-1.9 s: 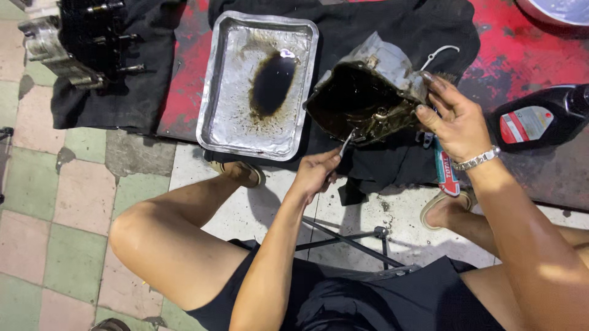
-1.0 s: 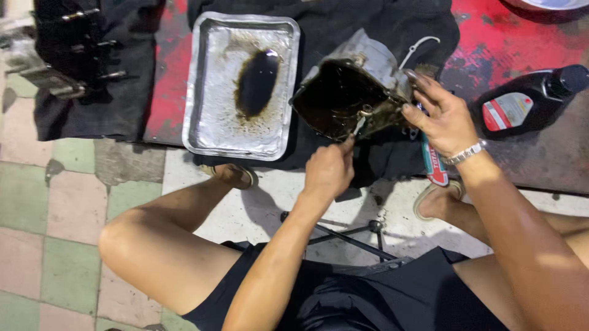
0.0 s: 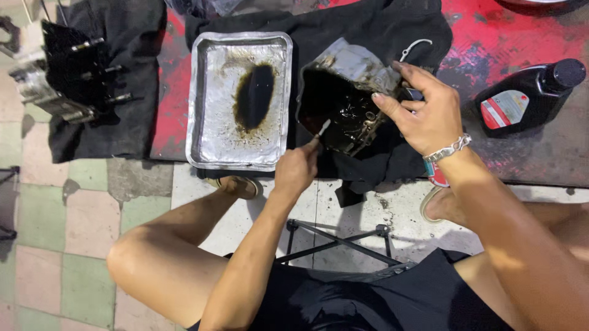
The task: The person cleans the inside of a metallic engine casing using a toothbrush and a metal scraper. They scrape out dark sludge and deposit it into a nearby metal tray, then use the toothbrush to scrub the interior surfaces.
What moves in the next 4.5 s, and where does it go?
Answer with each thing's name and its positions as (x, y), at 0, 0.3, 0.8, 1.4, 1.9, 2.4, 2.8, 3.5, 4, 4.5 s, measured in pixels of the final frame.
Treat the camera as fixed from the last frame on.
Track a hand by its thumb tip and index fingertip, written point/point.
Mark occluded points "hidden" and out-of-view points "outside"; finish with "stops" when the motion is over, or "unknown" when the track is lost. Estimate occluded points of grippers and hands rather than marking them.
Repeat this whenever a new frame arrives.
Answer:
oily metal engine casing: (350, 97) (351, 90) (337, 88) (330, 98) (347, 95) (337, 99) (334, 104) (335, 109) (341, 96) (339, 96)
white toothbrush: (322, 131) (264, 120) (260, 119) (328, 134) (343, 135) (335, 123) (330, 129) (320, 139) (328, 138) (329, 144)
left hand: (319, 154)/(321, 141) (263, 144)/(259, 134) (258, 142)/(260, 139) (318, 161)/(325, 142) (331, 160)/(335, 148) (327, 147)/(328, 139) (329, 148)/(337, 130) (317, 160)/(319, 142) (321, 163)/(324, 146) (313, 171)/(322, 151)
right hand: (377, 100)/(395, 67) (378, 81)/(399, 63) (351, 82)/(373, 56) (343, 100)/(357, 66) (375, 90)/(387, 58) (361, 116)/(372, 78) (358, 123)/(363, 83) (358, 118)/(361, 82) (372, 91)/(382, 61) (366, 99)/(373, 69)

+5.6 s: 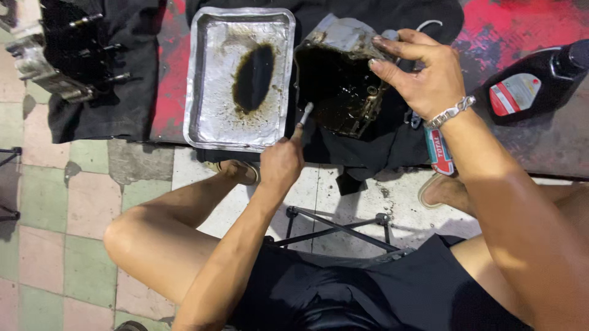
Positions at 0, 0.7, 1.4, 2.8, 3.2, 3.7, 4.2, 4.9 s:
oily metal engine casing: (341, 76) (336, 76) (339, 75) (342, 73) (346, 73) (350, 74) (352, 75) (355, 74)
white toothbrush: (305, 116) (329, 127) (342, 128) (343, 111) (338, 120) (322, 102) (322, 99) (334, 105)
left hand: (296, 145)/(299, 128) (320, 154)/(325, 138) (333, 153)/(335, 139) (336, 138)/(339, 118) (330, 151)/(335, 129) (317, 114)/(319, 112) (319, 110)/(317, 116) (331, 115)/(324, 125)
right hand: (373, 71)/(382, 40) (369, 75)/(378, 44) (369, 78)/(377, 49) (370, 82)/(378, 49) (379, 73)/(390, 42) (380, 75)/(390, 45) (384, 63)/(395, 39) (396, 55)/(406, 34)

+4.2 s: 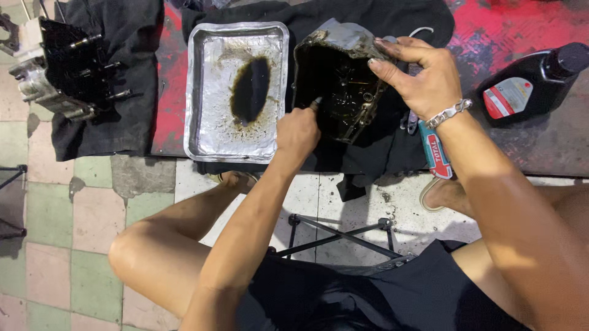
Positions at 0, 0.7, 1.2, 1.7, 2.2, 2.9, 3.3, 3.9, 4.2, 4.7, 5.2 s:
oily metal engine casing: (341, 80) (344, 79) (376, 80) (376, 97) (363, 125) (363, 118) (359, 121) stops
white toothbrush: (315, 104) (326, 110) (330, 124) (316, 120) (310, 118) (314, 118) (312, 118) (313, 105) stops
black-handled flat brush: hidden hidden hidden hidden (411, 83) (431, 78) (396, 85) (330, 101) (334, 99) (329, 104) (325, 108)
left hand: (312, 114)/(310, 121) (323, 120)/(317, 130) (317, 137)/(321, 127) (302, 139)/(307, 125) (297, 136)/(300, 122) (298, 139)/(301, 125) (298, 135)/(301, 121) (300, 122)/(304, 113) (301, 123)/(307, 111) (303, 122)/(309, 109) (304, 123)/(307, 117)
right hand: (372, 68)/(381, 45) (383, 60)/(391, 39) (442, 91)/(442, 79) (436, 129)/(432, 129) (400, 184)/(401, 175) (428, 119)/(438, 109) (444, 105)/(456, 100) (342, 124)/(343, 116) (341, 121)/(345, 118) (337, 123)/(339, 119) (337, 126)/(337, 120)

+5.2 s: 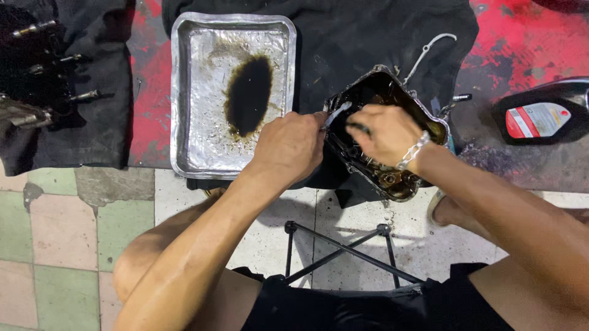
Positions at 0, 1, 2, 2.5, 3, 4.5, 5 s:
white toothbrush: (334, 115) (338, 118) (338, 122) (339, 125) stops
black-handled flat brush: (357, 128) (378, 129) (404, 131) (397, 136) (398, 133) (399, 148) (400, 155)
left hand: (319, 134)/(321, 125) (322, 137)/(325, 124) (321, 143)/(323, 130) (320, 144)/(324, 129) (321, 147)/(324, 135) (319, 150)/(326, 131) (321, 148)/(325, 139)
right hand: (352, 132)/(351, 123) (379, 138)/(374, 132) (381, 132)/(381, 135) (378, 143)/(379, 146) (377, 135)/(378, 137) (398, 159)/(389, 142) (423, 185)/(395, 173)

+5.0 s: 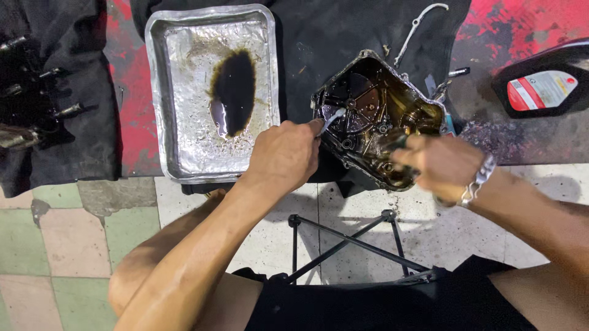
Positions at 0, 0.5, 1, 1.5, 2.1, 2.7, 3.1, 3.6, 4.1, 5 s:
oily metal engine casing: (377, 118) (376, 117) (376, 120) (374, 118) (375, 119) (359, 116) (344, 121) stops
white toothbrush: (329, 121) (327, 122) (328, 124) (328, 121) (332, 121) (310, 136) (300, 143) (295, 146) (299, 138) (309, 149)
black-handled flat brush: (394, 144) (398, 155) (412, 139) (406, 148) (442, 119) (454, 104) (448, 109) (443, 111) (439, 113) (416, 127)
left hand: (313, 143)/(316, 133) (312, 144)/(316, 130) (312, 144)/(315, 134) (312, 143)/(316, 131) (316, 141)/(315, 134) (363, 125)/(370, 115) (356, 124)/(356, 123) (349, 128)/(355, 125) (354, 135)/(379, 122) (361, 147)/(359, 132)
right hand: (426, 171)/(397, 160) (397, 173)/(392, 159) (407, 150)/(412, 142) (403, 156)/(401, 146) (431, 125)/(433, 116) (434, 114)/(438, 106) (433, 118)/(438, 112) (429, 121)/(435, 117) (426, 125)/(430, 116) (416, 140)/(419, 128)

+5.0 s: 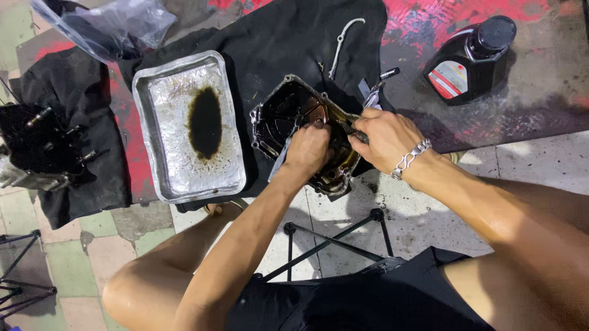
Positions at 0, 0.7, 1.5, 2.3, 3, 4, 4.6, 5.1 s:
white toothbrush: (281, 158) (280, 159) (281, 148) (269, 134) (285, 154) (288, 152) stops
left hand: (328, 151)/(324, 138) (325, 155)/(321, 134) (282, 171)/(275, 156) (275, 135)/(270, 126) (289, 154)/(285, 149) (293, 152)/(286, 151) (296, 152)/(290, 151) (298, 153)/(291, 152)
right hand: (352, 139)/(358, 128) (350, 138)/(357, 129) (353, 127)/(356, 115) (349, 141)/(353, 134) (345, 136)/(347, 130) (352, 142)/(357, 138) (348, 145)/(352, 134) (335, 127)/(336, 120)

